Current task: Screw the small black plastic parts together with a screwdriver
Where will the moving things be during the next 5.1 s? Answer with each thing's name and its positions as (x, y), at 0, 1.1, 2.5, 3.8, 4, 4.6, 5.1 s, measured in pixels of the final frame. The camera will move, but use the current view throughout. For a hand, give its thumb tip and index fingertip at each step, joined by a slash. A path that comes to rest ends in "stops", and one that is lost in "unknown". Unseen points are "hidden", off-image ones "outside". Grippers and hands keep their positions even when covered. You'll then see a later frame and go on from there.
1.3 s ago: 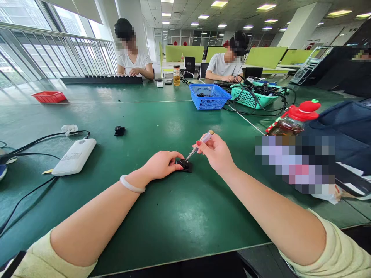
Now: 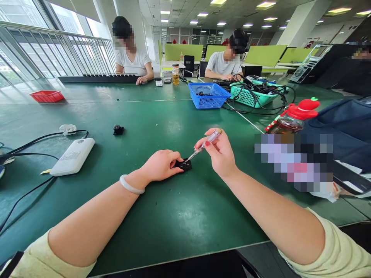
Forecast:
clear-handled screwdriver: (204, 144) (204, 145) (204, 145) (201, 147) (199, 148) (197, 154) (198, 152)
left hand: (182, 170)/(179, 164) (183, 171)/(180, 165) (183, 170)/(180, 164) (181, 161)/(179, 157) stops
right hand: (206, 140)/(208, 137) (204, 141)/(206, 139) (204, 141)/(205, 140) (199, 144)/(203, 143) (198, 146)/(200, 145) (195, 154)/(196, 153) (197, 151)/(198, 150)

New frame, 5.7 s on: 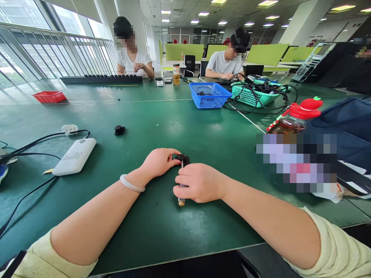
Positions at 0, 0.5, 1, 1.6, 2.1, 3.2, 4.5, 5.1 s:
clear-handled screwdriver: (182, 185) (198, 154) (198, 151) (202, 152) (200, 155) (193, 159) (182, 185) (185, 179)
right hand: (181, 186)/(181, 192) (194, 156)/(194, 155) (196, 150)/(198, 151) (201, 150)/(201, 154) (198, 153)/(199, 157) (190, 161)/(192, 162) (183, 187)/(182, 190) (186, 181)/(186, 184)

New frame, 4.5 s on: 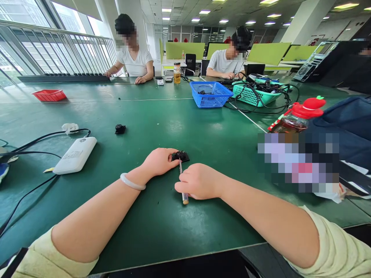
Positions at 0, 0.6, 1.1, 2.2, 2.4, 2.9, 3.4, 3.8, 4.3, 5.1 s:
clear-handled screwdriver: (183, 184) (186, 178) (182, 182) (188, 174) (187, 174) (188, 173) (186, 178) (188, 173) (202, 149) (205, 153)
right hand: (184, 187)/(183, 189) (187, 180)/(188, 183) (180, 211)/(185, 189) (186, 201)/(189, 185) (187, 201)/(189, 184) (187, 197)/(189, 182) (188, 204)/(188, 186) (195, 192)/(190, 184) (215, 138)/(204, 151) (206, 142)/(208, 156)

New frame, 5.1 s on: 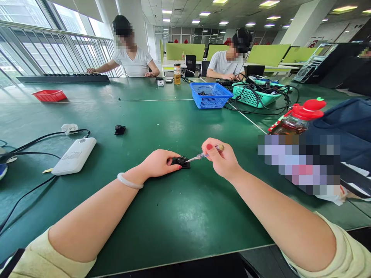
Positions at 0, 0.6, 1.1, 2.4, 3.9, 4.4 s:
clear-handled screwdriver: (205, 154) (202, 162) (191, 181) (192, 179) (201, 145) (205, 151)
right hand: (206, 144)/(208, 158) (197, 161)/(203, 169) (182, 189)/(195, 189) (184, 184)/(193, 187) (202, 140)/(203, 147) (203, 144)/(209, 151)

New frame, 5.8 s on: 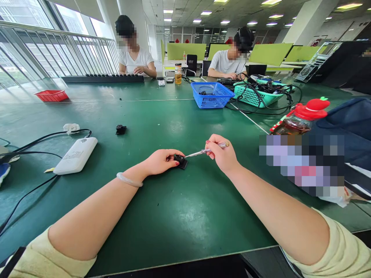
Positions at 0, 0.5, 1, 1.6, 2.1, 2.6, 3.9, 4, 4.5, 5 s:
clear-handled screwdriver: (207, 151) (206, 150) (205, 150) (206, 153) (206, 156) (203, 162) (192, 180) (191, 180) (206, 161) (199, 167)
right hand: (203, 143)/(212, 151) (204, 142)/(212, 149) (204, 141)/(214, 149) (205, 144)/(212, 154) (204, 142)/(200, 158) (199, 151)/(199, 168) (178, 184)/(193, 184) (179, 182)/(193, 184) (197, 154)/(206, 166) (189, 167)/(194, 174)

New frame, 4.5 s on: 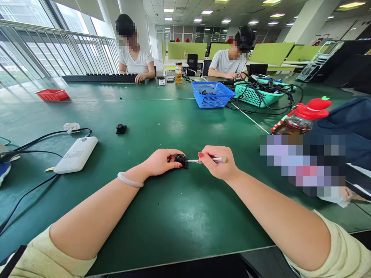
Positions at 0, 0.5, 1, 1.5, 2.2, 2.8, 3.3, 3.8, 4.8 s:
clear-handled screwdriver: (206, 161) (200, 167) (210, 150) (200, 159) (202, 147) (199, 150) (193, 154) (197, 155) (194, 153)
small black insert with metal contacts: hidden hidden (188, 150) (193, 141) stops
right hand: (198, 153)/(207, 166) (189, 167)/(195, 174) (204, 141)/(208, 156) (186, 160)/(194, 164) (201, 150)/(204, 133) (196, 151)/(200, 142) (194, 156)/(186, 148) (203, 154)/(195, 146) (197, 152)/(193, 148)

